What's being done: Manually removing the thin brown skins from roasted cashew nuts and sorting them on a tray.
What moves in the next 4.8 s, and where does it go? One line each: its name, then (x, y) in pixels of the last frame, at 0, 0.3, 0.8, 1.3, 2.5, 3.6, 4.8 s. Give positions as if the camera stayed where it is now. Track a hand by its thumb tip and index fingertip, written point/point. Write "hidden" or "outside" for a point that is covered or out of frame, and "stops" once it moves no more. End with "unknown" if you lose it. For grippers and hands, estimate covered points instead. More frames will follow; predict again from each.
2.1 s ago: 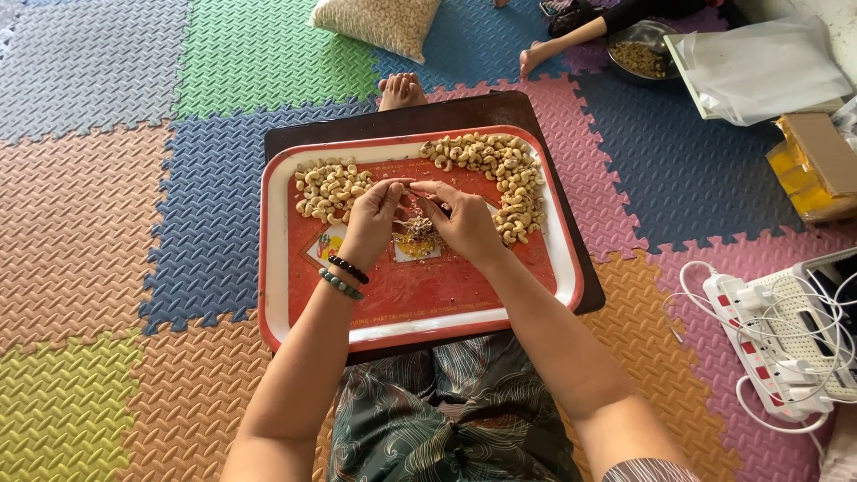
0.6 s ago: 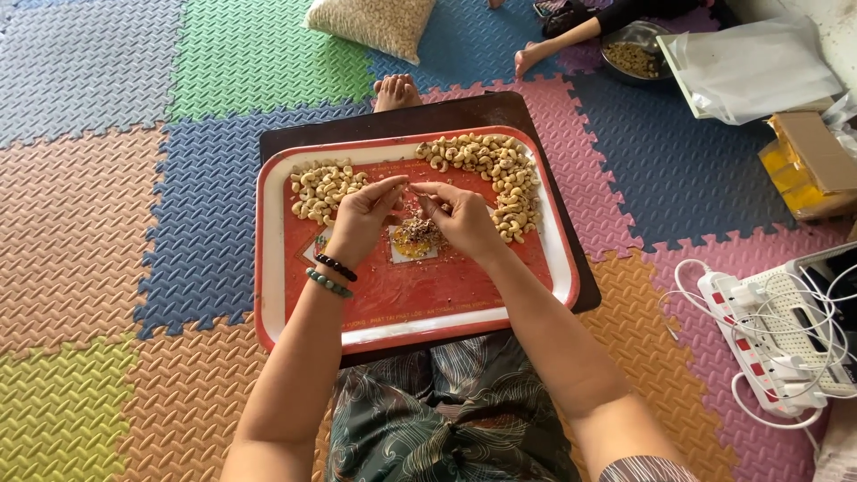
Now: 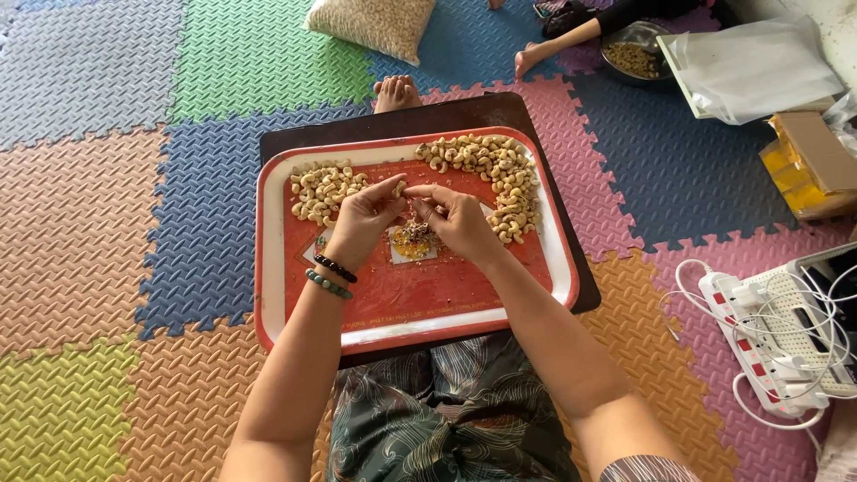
small peeling knife: (437, 208) (437, 206) (437, 210) (436, 211) (440, 207) (510, 169) (441, 201)
left hand: (399, 201)/(397, 175) (399, 199)/(399, 174) (403, 204)/(402, 177) (404, 201)/(404, 182) (405, 199)/(405, 182) (338, 171)/(312, 146) (403, 197)/(401, 176)
right hand: (414, 204)/(405, 195) (414, 201)/(405, 188) (409, 204)/(406, 183) (415, 199)/(408, 188) (414, 200)/(406, 179) (499, 172)/(506, 139) (422, 199)/(412, 181)

